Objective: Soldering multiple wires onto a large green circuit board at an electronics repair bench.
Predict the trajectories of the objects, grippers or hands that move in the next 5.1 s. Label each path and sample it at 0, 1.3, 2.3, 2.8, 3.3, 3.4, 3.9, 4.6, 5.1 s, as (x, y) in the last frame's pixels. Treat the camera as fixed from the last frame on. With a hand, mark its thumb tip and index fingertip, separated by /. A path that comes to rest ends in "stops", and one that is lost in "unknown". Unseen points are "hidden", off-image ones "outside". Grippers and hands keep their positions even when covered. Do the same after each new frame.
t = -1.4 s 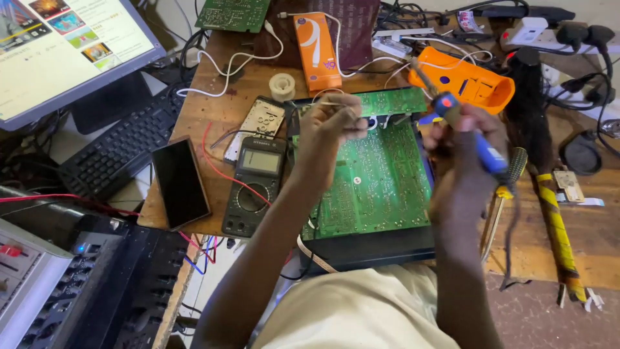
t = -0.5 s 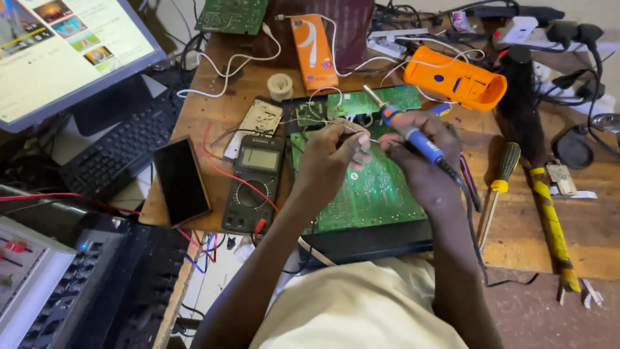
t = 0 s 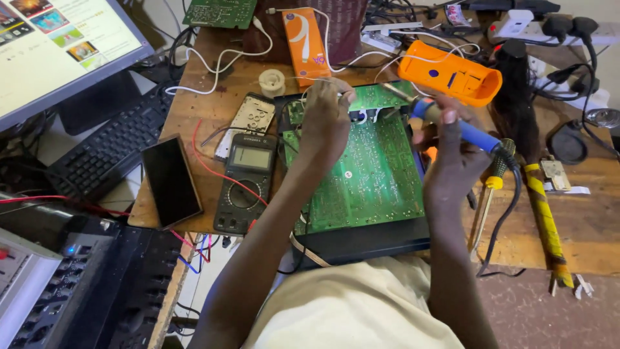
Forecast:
blue soldering iron: (446, 118) (432, 119) (430, 118) (430, 118) (426, 119) (427, 118) (451, 114) (481, 114) (470, 128)
strand of solder wire: (318, 80) (310, 77) (311, 78) (314, 80) (316, 81) (315, 81) (306, 83) (298, 98) (296, 101)
left hand: (350, 93)/(350, 95) (349, 98)/(353, 104) (351, 100)/(354, 107) (353, 103)/(355, 108) (351, 103)/(354, 110) (350, 104)/(354, 110) (344, 94)/(344, 92) (330, 97)/(338, 97) (346, 101)/(347, 98)
right hand: (450, 111)/(440, 100) (439, 101)/(423, 105) (436, 101)/(422, 105) (436, 100)/(422, 104) (432, 100)/(417, 104) (437, 101)/(421, 104) (463, 100)/(442, 101) (489, 103)/(480, 102) (479, 121)/(465, 117)

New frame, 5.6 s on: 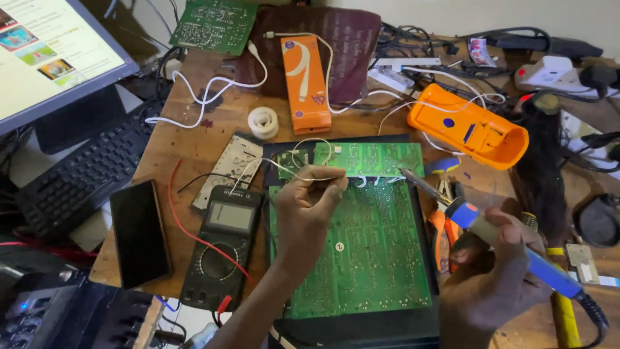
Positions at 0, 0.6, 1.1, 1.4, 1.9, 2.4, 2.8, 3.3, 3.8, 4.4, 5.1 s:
blue soldering iron: (492, 233) (458, 230) (443, 233) (442, 232) (438, 232) (436, 232) (436, 231) (458, 235) (448, 233) (434, 231) (434, 233)
right hand: (510, 232)/(490, 226) (469, 224)/(451, 218) (455, 225)/(438, 218) (451, 226)/(439, 221) (449, 223)/(435, 212) (446, 224)/(434, 209) (444, 224)/(433, 210) (472, 231)/(457, 217) (459, 229)/(445, 224) (444, 224)/(429, 213) (444, 226)/(430, 211)

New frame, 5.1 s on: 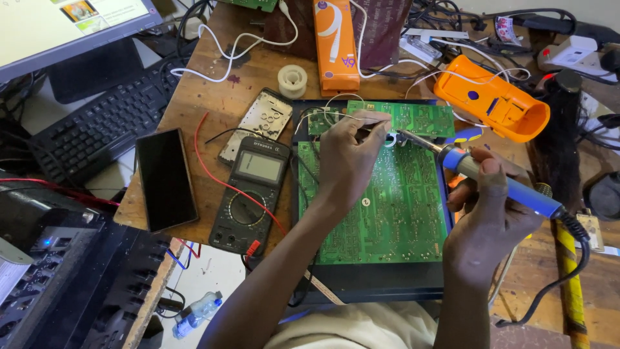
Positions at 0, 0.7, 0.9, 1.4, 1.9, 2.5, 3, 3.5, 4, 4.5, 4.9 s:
blue soldering iron: (480, 172) (475, 171) (469, 169) (502, 174) (486, 174) (477, 172) (472, 171) (467, 171) (477, 173) stops
left hand: (384, 126)/(385, 122) (386, 128)/(388, 121) (384, 128)/(385, 120) (383, 125)/(384, 117) (382, 125)/(385, 117) (373, 119)/(374, 117) (371, 117)/(379, 111) (371, 118)/(377, 110) (375, 121)/(379, 111) stops
right hand: (494, 162)/(475, 154) (486, 159)/(466, 154) (479, 158)/(459, 154) (513, 169)/(501, 167) (498, 165)/(483, 156) (489, 162)/(471, 156) (481, 161)/(464, 156) (480, 161)/(461, 155) (491, 163)/(474, 153) (494, 161)/(475, 156) (496, 161)/(478, 155)

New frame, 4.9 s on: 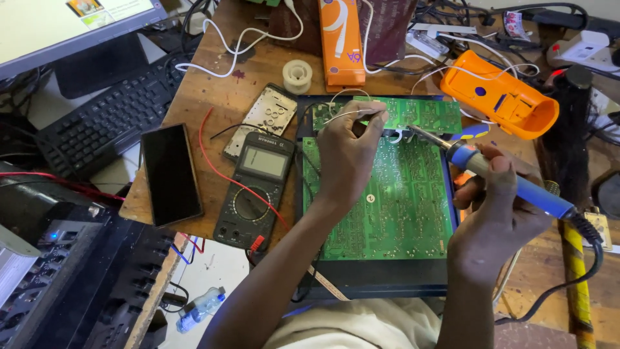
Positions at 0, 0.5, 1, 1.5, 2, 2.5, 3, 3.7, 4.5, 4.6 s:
blue soldering iron: (488, 170) (481, 167) (484, 169) (484, 169) (484, 169) (485, 170) (506, 173) (521, 183) (496, 186) (495, 187)
strand of solder wire: (351, 112) (351, 113) (354, 115) (355, 115) (358, 117) (358, 118) (353, 116) (270, 166) hidden hidden
left hand: (383, 116)/(384, 111) (385, 118)/(386, 112) (387, 120)/(386, 111) (390, 120)/(389, 111) (391, 122)/(391, 114) (392, 123)/(393, 117) (392, 121)/(392, 111) (261, 192)/(241, 186) (388, 146)/(394, 99) (389, 146)/(395, 97)
right hand: (504, 158)/(486, 152) (494, 158)/(478, 150) (499, 159)/(483, 154) (498, 160)/(480, 154) (500, 160)/(481, 153) (499, 160)/(483, 151) (520, 165)/(501, 161) (539, 171)/(527, 175) (508, 182)/(502, 173) (500, 181)/(495, 176)

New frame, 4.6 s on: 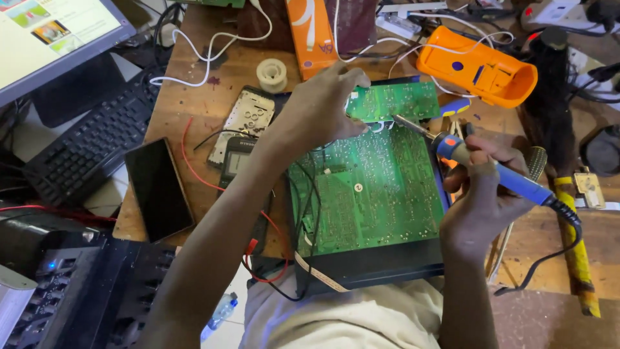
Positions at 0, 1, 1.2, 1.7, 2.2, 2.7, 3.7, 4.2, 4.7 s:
right hand: (478, 154)/(472, 149) (470, 157)/(465, 153) (476, 159)/(471, 151) (474, 157)/(471, 159) (486, 161)/(478, 155) (488, 163)/(481, 164) (477, 162)/(468, 153) (475, 160)/(466, 155) (482, 164)/(471, 155)

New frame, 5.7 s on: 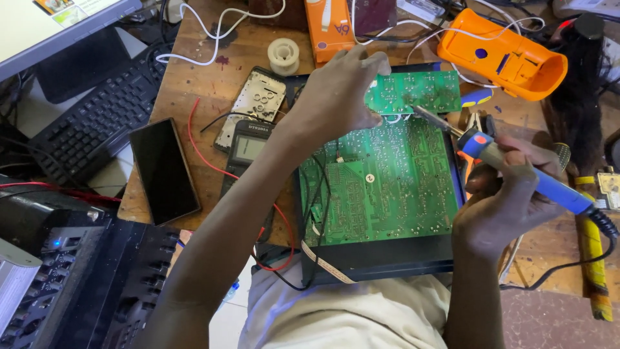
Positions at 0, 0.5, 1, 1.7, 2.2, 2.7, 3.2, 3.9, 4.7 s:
blue soldering iron: (501, 159) (490, 156) (495, 157) (510, 160) (522, 161) (495, 159) stops
right hand: (513, 159)/(502, 151) (501, 153)/(498, 156) (507, 155)/(498, 149) (519, 157)/(512, 152) (535, 163)/(527, 154) (504, 155)/(494, 146) stops

